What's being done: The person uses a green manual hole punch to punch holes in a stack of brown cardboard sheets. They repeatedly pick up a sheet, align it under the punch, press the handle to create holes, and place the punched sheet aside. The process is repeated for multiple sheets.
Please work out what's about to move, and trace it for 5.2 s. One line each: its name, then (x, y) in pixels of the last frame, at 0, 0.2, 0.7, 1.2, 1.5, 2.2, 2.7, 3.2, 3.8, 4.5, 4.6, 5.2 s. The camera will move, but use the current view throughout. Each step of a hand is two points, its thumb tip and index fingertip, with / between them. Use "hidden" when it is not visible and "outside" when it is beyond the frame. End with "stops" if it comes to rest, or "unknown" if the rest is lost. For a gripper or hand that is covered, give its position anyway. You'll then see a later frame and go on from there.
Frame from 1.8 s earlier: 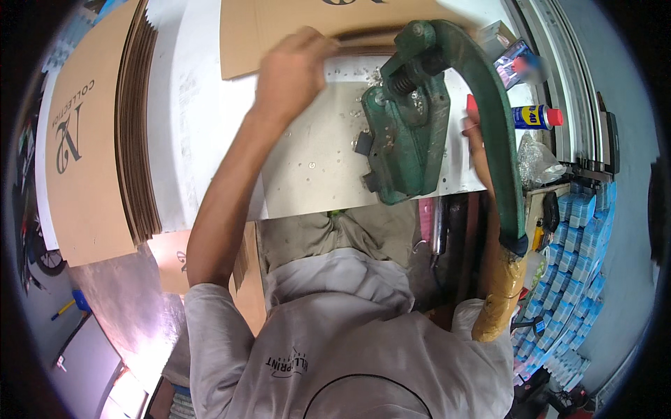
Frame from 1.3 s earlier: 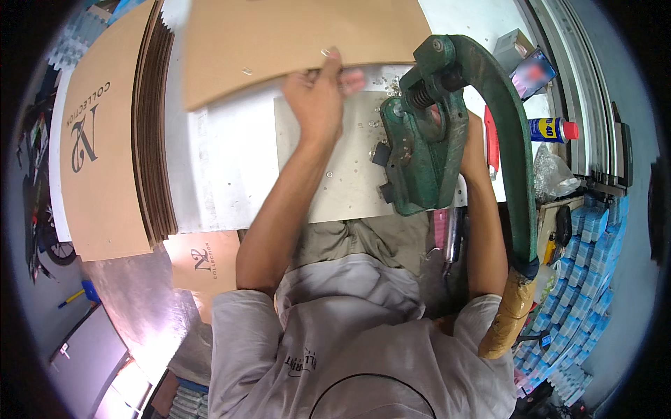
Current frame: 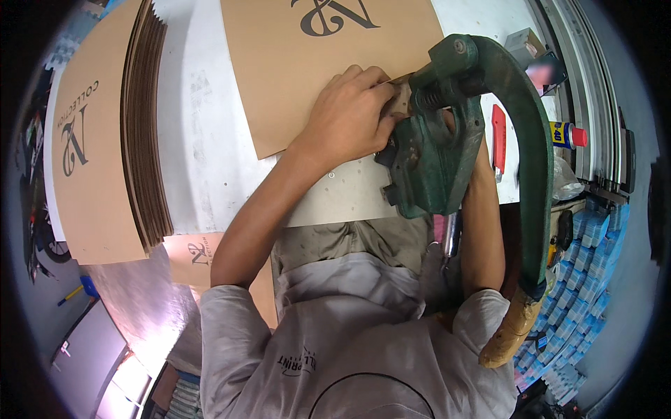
brown printed cardboard sheet: (330, 42) (333, 49) (341, 47) (336, 26) (317, 32) (337, 24) (388, 30) (393, 34) (134, 13) (86, 152) (84, 150) (83, 139)
green punch lever with taped handle: (535, 162) (535, 162) (535, 162) (535, 162) (535, 162) (535, 162) (535, 162) (505, 153) (536, 160) stops
left hand: (388, 117)/(390, 99) (402, 118)/(399, 97) (405, 117)/(401, 103) (375, 92)/(389, 76) (317, 114)/(320, 90) (324, 91)/(342, 72) (403, 115)/(401, 96) (408, 113)/(408, 91) (99, 103)/(108, 90) (102, 257)/(103, 253) (104, 255)/(108, 252) (131, 140)/(69, 132)
right hand: (437, 108)/(426, 99) (439, 112)/(431, 107) (492, 226)/(499, 164) (497, 131)/(496, 123) (456, 140)/(458, 130) (425, 115)/(424, 100) (445, 106)/(440, 108) (425, 274)/(433, 218) (458, 151)/(458, 135) (459, 149)/(455, 141) (458, 145)/(455, 140) (451, 149)/(452, 140)

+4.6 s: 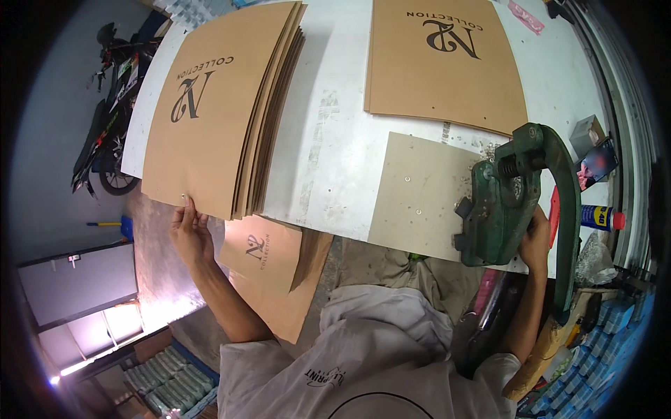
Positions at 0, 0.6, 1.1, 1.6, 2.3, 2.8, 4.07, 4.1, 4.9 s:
brown printed cardboard sheet: (204, 107) (213, 99) (200, 101) (195, 93) (181, 116) (192, 92) (211, 103) (212, 106) (198, 108)
thick stack of brown cardboard sheets: (218, 113) (218, 113) (219, 108) (218, 106) (205, 124) (228, 97) (223, 102) (222, 107) (236, 105)
left hand: (185, 199)/(190, 199) (265, 119)/(209, 84) (254, 127)/(220, 81) (284, 42)/(247, 14) (166, 77)/(147, 82) (166, 62)/(183, 74) (152, 119)/(171, 126) (154, 117)/(173, 126) (288, 30)/(267, 27)
right hand: (519, 216)/(518, 211) (513, 218)/(516, 211) (504, 221)/(511, 209) (506, 220)/(512, 210) (510, 257)/(515, 242) (265, 121)/(292, 103) (222, 127)/(279, 121) (225, 126)/(280, 122) (429, 317)/(436, 283)

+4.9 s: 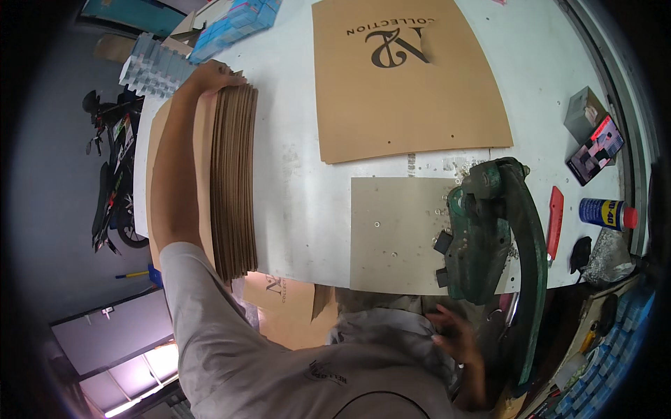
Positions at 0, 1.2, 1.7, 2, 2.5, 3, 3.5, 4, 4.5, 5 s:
brown printed cardboard sheet: (407, 68) (407, 68) (414, 71) (413, 76) (409, 75) (412, 77) (408, 78) (405, 91) (405, 110) (410, 125)
left hand: (242, 82)/(225, 82) (385, 89)/(380, 63) (416, 147)/(419, 111) (416, 140)/(412, 118) (415, 141)/(411, 119) (410, 137)/(414, 120) (412, 149)/(433, 137) (423, 157)/(443, 146) (423, 174)/(448, 162) (460, 205)/(460, 186)
right hand: (431, 343)/(437, 307) (506, 210)/(510, 206) (510, 214)/(510, 205) (509, 209)/(510, 202) (506, 205)/(509, 203) (512, 208)/(516, 199) (501, 205)/(504, 195) (497, 200)/(495, 182) (506, 178)/(495, 171) (503, 201)/(493, 201)

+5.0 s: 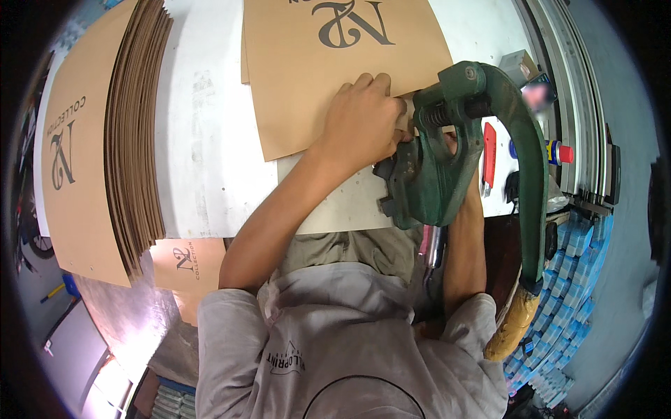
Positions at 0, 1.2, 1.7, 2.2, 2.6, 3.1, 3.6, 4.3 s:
brown printed cardboard sheet: (346, 50) (351, 55) (349, 40) (348, 42) (346, 36) (397, 45) (402, 57) (294, 30)
green punch lever with taped handle: (533, 176) (504, 163) (533, 181) stops
left hand: (396, 134)/(396, 114) (398, 133)/(399, 115) (393, 116)/(400, 105) (331, 147)/(337, 123) (293, 106)/(310, 88) (393, 128)/(402, 107) (402, 135)/(400, 115) (280, 31)/(282, 25)
right hand: (440, 132)/(428, 132) (456, 260)/(478, 211) (492, 159)/(492, 152) (456, 155)/(458, 149) (420, 139)/(421, 123) (445, 124)/(438, 121) (501, 246)/(518, 181) (459, 168)/(459, 162)

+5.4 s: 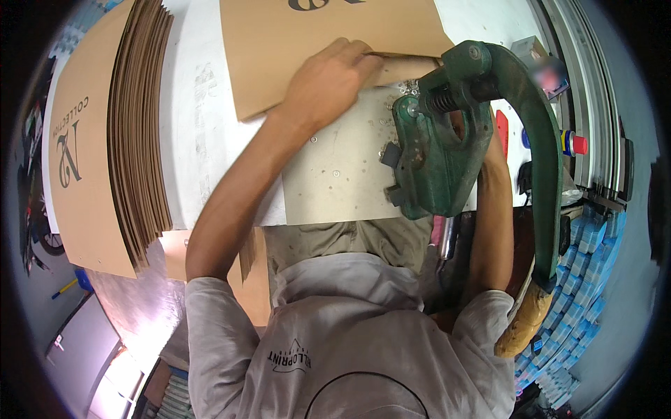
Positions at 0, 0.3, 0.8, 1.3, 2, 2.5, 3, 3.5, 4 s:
brown printed cardboard sheet: (330, 26) (348, 42) (349, 49) (346, 33) (356, 27) (385, 29) (397, 38) (390, 19) (49, 149)
green punch lever with taped handle: (546, 168) (546, 168) (512, 152) (546, 168) stops
left hand: (356, 76)/(372, 62) (397, 105)/(402, 89) (409, 119)/(406, 98) (368, 103)/(391, 86) (337, 89)/(363, 71) (382, 97)/(399, 80) (411, 121)/(405, 99) (361, 66)/(372, 52) (63, 270)/(60, 255)
right hand: (446, 105)/(439, 98) (451, 101)/(438, 100) (457, 281)/(494, 199) (485, 157)/(485, 149) (428, 118)/(430, 95) (450, 97)/(440, 91) (595, 234)/(593, 179) (544, 170)/(545, 145) (479, 152)/(478, 150)

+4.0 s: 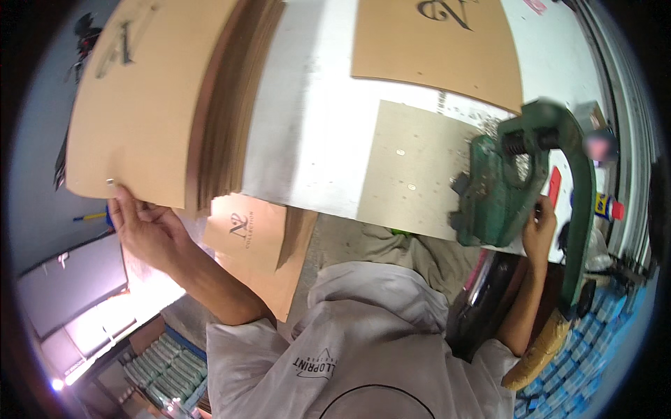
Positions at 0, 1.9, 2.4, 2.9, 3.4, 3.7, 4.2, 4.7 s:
brown printed cardboard sheet: (147, 73) (192, 78) stops
brown printed cardboard sheet: (438, 31) (439, 75) (444, 77) (443, 80) (439, 58) (436, 61) (453, 63) (483, 77)
green punch lever with taped handle: (583, 204) (583, 204) (583, 204) (559, 201) (582, 217) stops
left hand: (115, 189)/(116, 175) (475, 156)/(478, 139) (478, 156)/(482, 138) (474, 151)/(480, 131) (438, 134)/(455, 120) (415, 121)/(431, 102) (426, 114)/(455, 103) (480, 154)/(482, 138)
right hand: (530, 201)/(530, 200) (509, 154)/(505, 143) (509, 159)/(505, 153) (477, 305)/(506, 246) (527, 190)/(528, 184) (519, 178)/(519, 175) (501, 159)/(503, 148) (519, 154)/(510, 154)

